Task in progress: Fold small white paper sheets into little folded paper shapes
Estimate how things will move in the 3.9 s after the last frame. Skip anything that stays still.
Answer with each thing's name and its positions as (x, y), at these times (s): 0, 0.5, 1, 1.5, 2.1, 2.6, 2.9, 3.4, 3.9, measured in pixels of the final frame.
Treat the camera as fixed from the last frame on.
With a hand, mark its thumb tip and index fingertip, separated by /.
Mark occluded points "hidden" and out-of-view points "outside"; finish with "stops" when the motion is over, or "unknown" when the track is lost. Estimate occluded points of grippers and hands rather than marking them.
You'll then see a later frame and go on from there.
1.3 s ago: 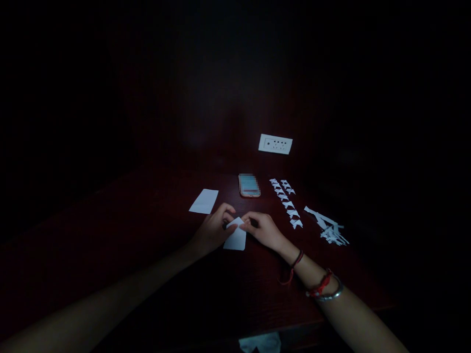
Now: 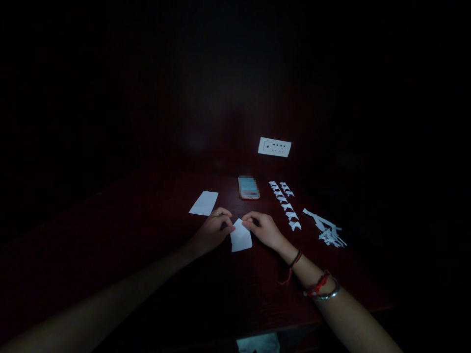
small white folding paper: (241, 236) (241, 241) (243, 231) (241, 228) stops
left hand: (233, 226)/(231, 230) (234, 228)/(237, 225) (230, 229)/(230, 228) (233, 233)/(236, 237) (234, 229)/(231, 228) (235, 230)/(236, 219) (235, 229)/(242, 210) stops
right hand: (246, 223)/(242, 223) (244, 229)/(241, 228) (251, 222)/(250, 210) (255, 219)/(254, 211) (249, 227)/(246, 216) stops

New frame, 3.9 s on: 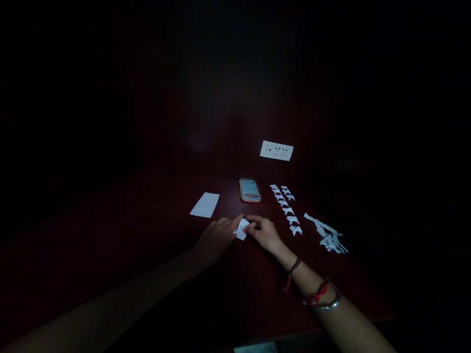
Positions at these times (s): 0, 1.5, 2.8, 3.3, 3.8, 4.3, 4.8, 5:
left hand: (235, 233)/(243, 216) (232, 229)/(239, 223) (237, 224)/(240, 223) stops

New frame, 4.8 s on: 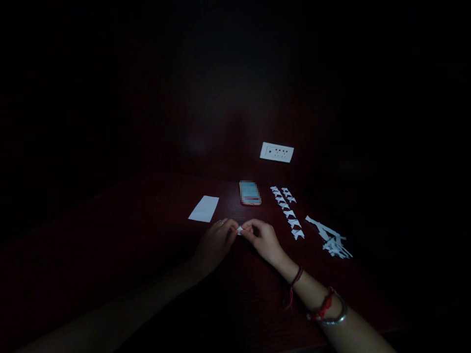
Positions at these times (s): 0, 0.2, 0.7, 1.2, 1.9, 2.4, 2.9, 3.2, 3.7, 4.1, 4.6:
small white folding paper: (240, 230) (240, 231) (240, 229) (241, 232) (241, 236) (241, 239) (238, 237) (240, 239) (241, 240) (238, 243) (237, 247)
left hand: (236, 230)/(239, 232) (237, 231)/(239, 232) (236, 231)/(238, 234) (238, 230)/(238, 235) (238, 230)/(239, 231) (239, 233)/(241, 230) (235, 230)/(235, 229) (236, 232)/(236, 230) (236, 238)/(237, 227) (235, 237)/(236, 229) (233, 242)/(235, 237)
right hand: (244, 231)/(241, 231) (245, 231)/(242, 232) (245, 229)/(243, 231) (245, 229)/(239, 229) (245, 230)/(242, 231) (246, 230)/(244, 234) (244, 233)/(241, 233) (246, 233)/(244, 234) (245, 235)/(245, 237) (242, 244)/(241, 236) (244, 246)/(239, 230)

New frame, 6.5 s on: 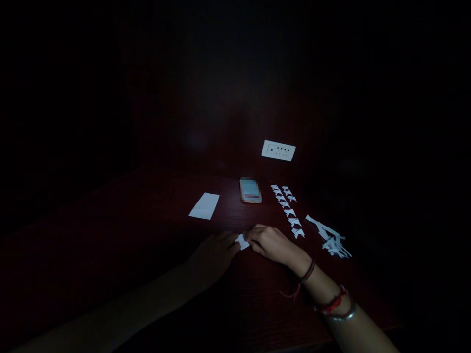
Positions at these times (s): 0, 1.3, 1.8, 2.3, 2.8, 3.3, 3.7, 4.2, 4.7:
left hand: (232, 253)/(241, 246) (230, 250)/(240, 246) (238, 245)/(238, 238) (236, 243)/(239, 245) (238, 259)/(247, 251) (236, 260)/(246, 252) (238, 258)/(249, 250) stops
right hand: (252, 243)/(247, 244) (251, 241)/(240, 238) (249, 243)/(246, 238) (247, 247)/(245, 238) (251, 246)/(250, 245) (255, 249)/(252, 253) (257, 250)/(251, 256) (258, 257)/(252, 258) (258, 251)/(249, 252)

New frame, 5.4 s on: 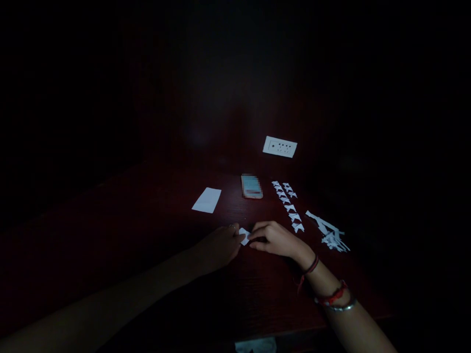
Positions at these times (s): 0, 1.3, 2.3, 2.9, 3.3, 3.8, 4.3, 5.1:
left hand: (240, 244)/(249, 239) (235, 246)/(250, 239) (231, 243)/(251, 239) (231, 247)/(249, 239) (233, 246)/(249, 240) (237, 252)/(248, 241) (232, 257)/(251, 244) (231, 254)/(250, 242)
right hand: (255, 245)/(247, 241) (257, 236)/(257, 238) (257, 242)/(250, 241) (257, 240)/(249, 236) (253, 240)/(250, 235) (252, 240)/(252, 239) (255, 235)/(253, 238) (254, 244)/(250, 248)

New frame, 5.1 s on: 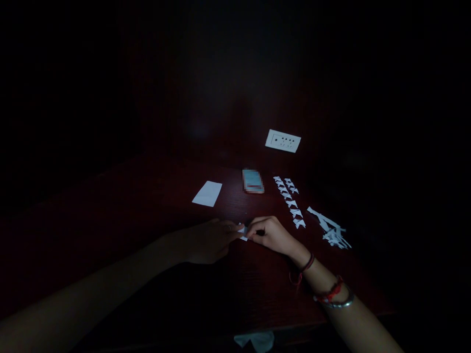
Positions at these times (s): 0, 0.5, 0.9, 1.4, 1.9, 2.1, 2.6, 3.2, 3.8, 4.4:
small white folding paper: (243, 232) (242, 232) (242, 232) (242, 231) (238, 227) stops
left hand: (227, 247)/(247, 235) (227, 245)/(247, 235) (225, 244)/(247, 234) (228, 236)/(245, 233) (236, 231)/(232, 228) (235, 231)/(233, 228) (233, 227)/(229, 226) (234, 227)/(236, 229) (232, 228)/(238, 228) (231, 232)/(239, 234)
right hand: (251, 237)/(247, 241) (254, 242)/(246, 245) (254, 238)/(244, 237) (255, 235)/(244, 234) (253, 236)/(241, 233) (251, 237)/(239, 233) stops

